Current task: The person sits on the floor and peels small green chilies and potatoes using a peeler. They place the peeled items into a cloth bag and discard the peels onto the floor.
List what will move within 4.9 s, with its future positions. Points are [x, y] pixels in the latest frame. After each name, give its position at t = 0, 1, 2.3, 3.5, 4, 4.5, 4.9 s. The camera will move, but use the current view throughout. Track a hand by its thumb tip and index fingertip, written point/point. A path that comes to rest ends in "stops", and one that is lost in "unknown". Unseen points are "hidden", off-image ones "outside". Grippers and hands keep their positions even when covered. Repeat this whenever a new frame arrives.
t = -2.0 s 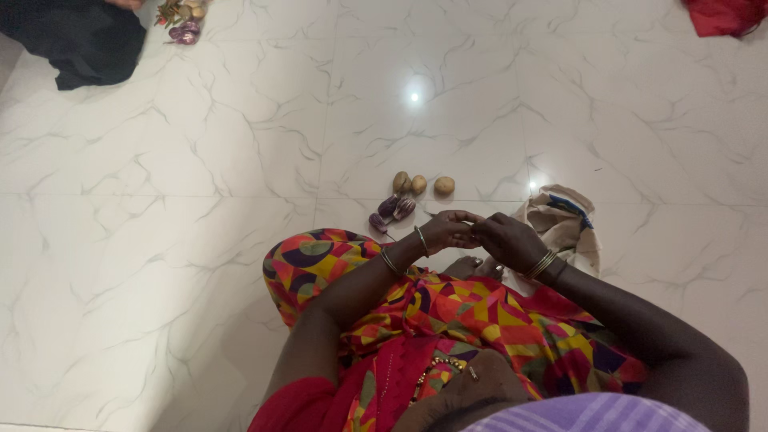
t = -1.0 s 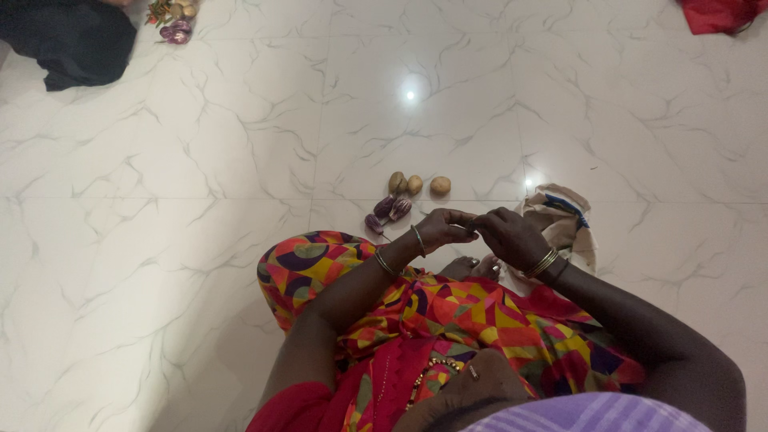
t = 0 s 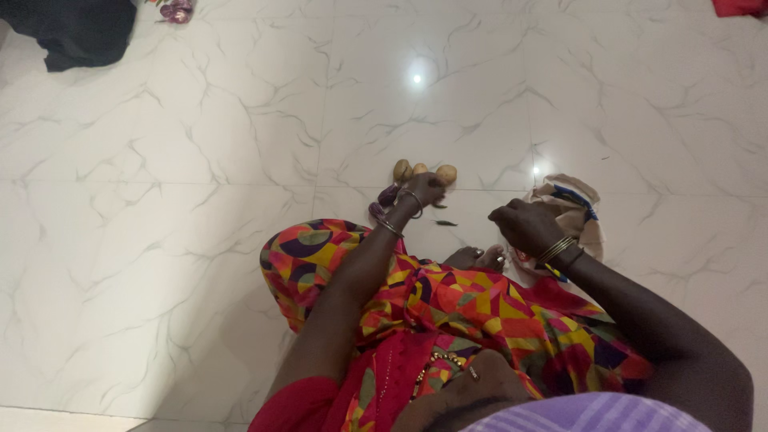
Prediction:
cream printed cloth bag: [566, 222] [540, 228] [560, 215] [549, 217] [557, 212] stops
small blue cloth: hidden hidden hidden hidden [471, 171] [478, 141] [475, 146]
slender green chili: hidden hidden hidden hidden hidden [447, 144] [457, 128]
left hand: [444, 193]/[442, 185] [442, 194]/[437, 187] [460, 188]/[456, 182] [461, 185]/[457, 180] [451, 143]/[461, 137] [445, 139]/[455, 130] [455, 149]/[462, 134]
right hand: [502, 224]/[495, 218] [548, 190]/[561, 184] [525, 203]/[534, 191] [553, 172]/[563, 173] [465, 147]/[458, 152] [477, 123]/[477, 120] [458, 133]/[461, 126]

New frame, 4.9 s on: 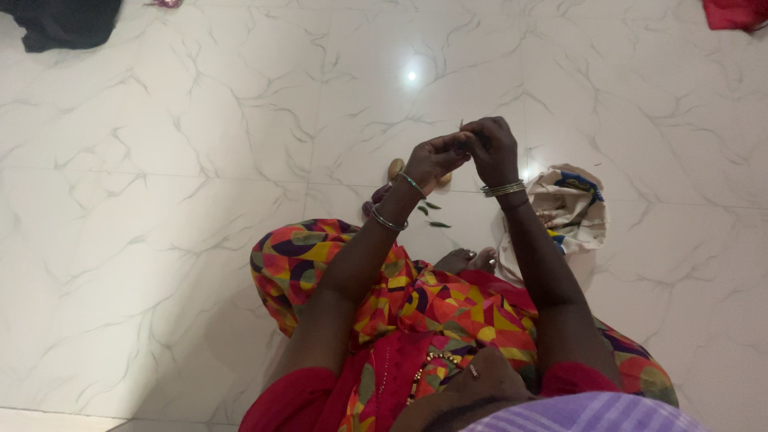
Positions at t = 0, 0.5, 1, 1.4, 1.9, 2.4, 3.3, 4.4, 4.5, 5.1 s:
small blue cloth: [481, 148] [478, 154] [468, 154] [460, 155] hidden hidden hidden [457, 154] stops
slender green chili: [462, 130] [467, 170] [467, 168] [462, 166] [455, 164] [448, 162] hidden hidden hidden hidden
left hand: [459, 150]/[466, 136] [465, 182]/[462, 166] [462, 182]/[465, 168] [455, 174]/[456, 162] [453, 169]/[459, 164] [434, 156]/[438, 156] [430, 156]/[433, 153] [432, 152]/[447, 166] [429, 149]/[448, 163] [446, 163]/[456, 168]
right hand: [464, 134]/[467, 127] [468, 163]/[463, 145] [467, 152]/[465, 143] [454, 160]/[452, 147] [456, 171]/[453, 158] [462, 173]/[463, 163] [442, 171]/[444, 157] [447, 162]/[449, 147] stops

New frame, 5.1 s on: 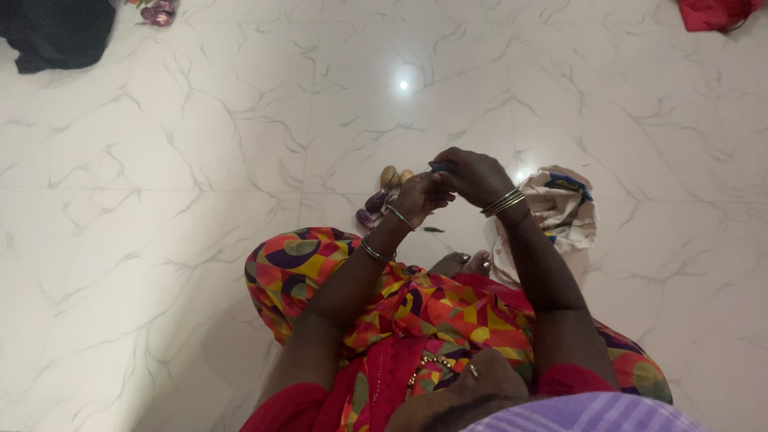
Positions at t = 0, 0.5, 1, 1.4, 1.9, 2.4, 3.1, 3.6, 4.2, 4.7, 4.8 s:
cream printed cloth bag: [557, 218] [557, 218] [557, 218] [557, 218] [557, 218] [546, 225] [530, 229] [546, 221] stops
small blue cloth: [444, 167] [449, 167] [453, 162] hidden hidden hidden hidden [456, 181] [458, 170] [438, 155] [440, 160]
slender green chili: hidden hidden [432, 163] [422, 159] [434, 206] hidden hidden [426, 214] stops
left hand: [436, 173]/[446, 178] [427, 162]/[439, 175] [419, 157]/[440, 166] [405, 154]/[421, 165] [433, 203]/[432, 203] [450, 209]/[443, 198] [453, 208]/[447, 199] [446, 172]/[446, 171] [431, 162]/[435, 160] [419, 153]/[425, 146] [413, 149]/[420, 144]
right hand: [437, 177]/[439, 160] [438, 174]/[442, 163] [444, 169]/[450, 161] [499, 141]/[508, 140] [530, 189]/[535, 190] [510, 209]/[518, 197] [535, 202]/[540, 197] [450, 170]/[452, 163] [450, 144]/[452, 147] [434, 156]/[434, 148] [435, 164]/[435, 154]

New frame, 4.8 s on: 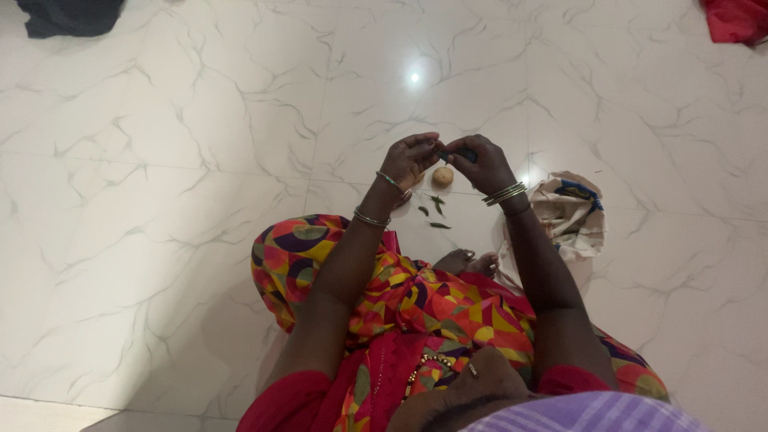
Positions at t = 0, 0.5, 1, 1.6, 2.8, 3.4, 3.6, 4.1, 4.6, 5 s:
small blue cloth: [456, 154] [454, 149] [446, 151] [450, 153] [476, 135] [472, 150] [473, 149] [467, 133] [469, 152] [478, 136]
left hand: [428, 142]/[435, 137] [430, 147]/[437, 143] [426, 148]/[428, 143] [434, 146]/[439, 159] [441, 156]/[451, 152] [439, 154]/[446, 134] [446, 159]/[452, 142] [449, 161]/[455, 148] [446, 158]/[448, 144] [448, 156]/[454, 143]
right hand: [450, 158]/[451, 148] [446, 153]/[448, 136] [435, 155]/[440, 138] [442, 159]/[443, 142] [469, 139]/[470, 125] [454, 145]/[452, 133] [456, 143]/[455, 131] [465, 135]/[467, 124] [453, 148]/[452, 135] [469, 136]/[474, 121]

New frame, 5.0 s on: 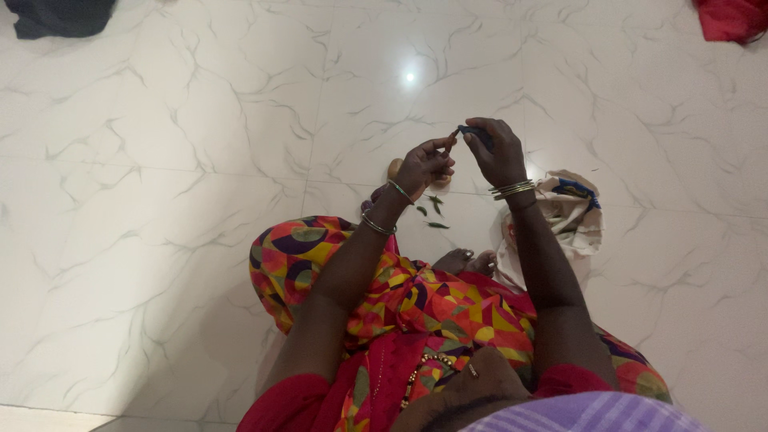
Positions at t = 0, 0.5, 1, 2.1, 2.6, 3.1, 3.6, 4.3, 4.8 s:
small blue cloth: [475, 134] hidden hidden [476, 133] [472, 138] [469, 142] [469, 146] stops
curved reddish chili: [451, 139] [448, 140] [443, 136] [451, 139] [444, 134] [450, 147] [454, 158] [452, 160] [441, 147]
right hand: [466, 135]/[471, 120] [457, 144]/[457, 132] [453, 150]/[451, 138] [468, 133]/[471, 120] [447, 152]/[447, 137] [457, 142]/[457, 130] [454, 145]/[454, 134] [452, 144]/[452, 133] [445, 152]/[445, 143]

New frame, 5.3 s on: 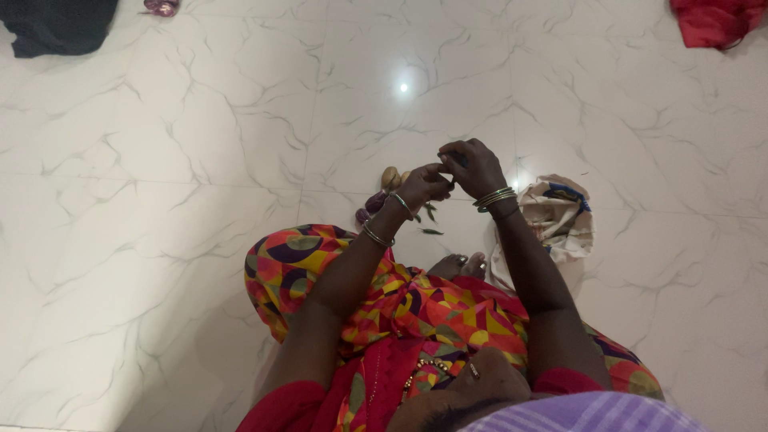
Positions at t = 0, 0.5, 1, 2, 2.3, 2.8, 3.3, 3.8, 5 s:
cream printed cloth bag: [551, 226] [551, 226] [551, 226] [549, 225] [552, 226] [545, 224] [542, 226] [541, 228] [532, 233]
left hand: [448, 183]/[453, 173] [438, 174]/[444, 168] [431, 164]/[435, 161] [432, 195]/[427, 199] [433, 191]/[428, 195] [445, 194]/[438, 195] stops
right hand: [444, 158]/[445, 151] [445, 163]/[445, 154] [441, 174]/[444, 160] [513, 216]/[531, 201] [515, 221]/[521, 213] [505, 209]/[505, 209] [509, 215]/[517, 200] [517, 228]/[524, 210] [523, 218]/[527, 212]

